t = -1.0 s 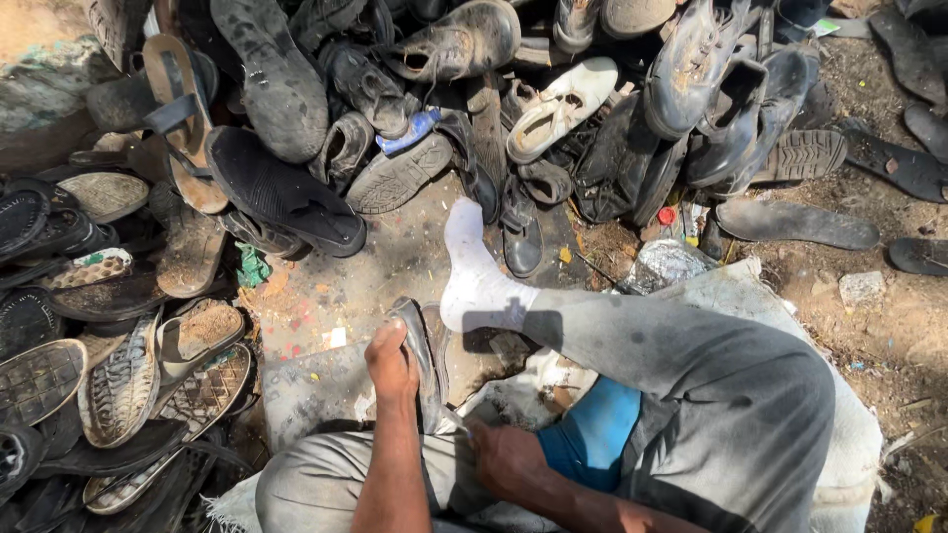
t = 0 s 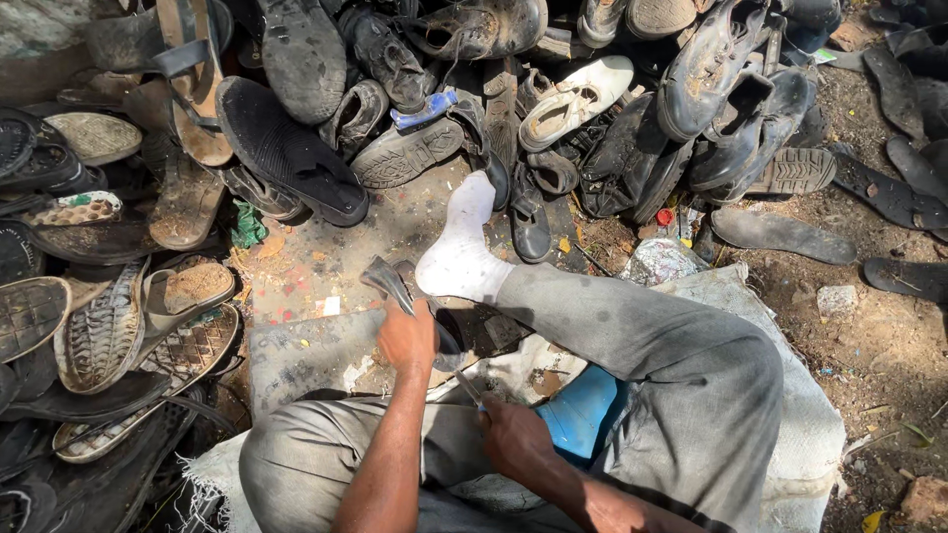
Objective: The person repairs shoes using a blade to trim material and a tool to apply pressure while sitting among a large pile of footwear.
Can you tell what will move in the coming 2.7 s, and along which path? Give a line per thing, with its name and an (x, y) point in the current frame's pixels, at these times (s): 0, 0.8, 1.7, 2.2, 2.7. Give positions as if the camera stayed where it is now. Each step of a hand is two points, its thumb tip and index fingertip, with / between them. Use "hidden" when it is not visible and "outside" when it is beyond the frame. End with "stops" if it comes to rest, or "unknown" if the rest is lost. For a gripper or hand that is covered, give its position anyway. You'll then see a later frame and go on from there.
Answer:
dark gray shoe sole piece: (415, 308) (407, 298) (389, 302) (372, 333) (594, 155)
metal trimming blade: (471, 392) hidden (450, 309) (455, 362) hidden
left hand: (418, 302)/(401, 306) (424, 302)/(401, 303) (410, 310)/(386, 322) (378, 326)/(359, 340) (497, 320)/(458, 249)
right hand: (481, 410)/(485, 409) (501, 459)/(501, 453) (452, 331)/(453, 327) (479, 383)/(463, 364) (503, 398)/(499, 385)

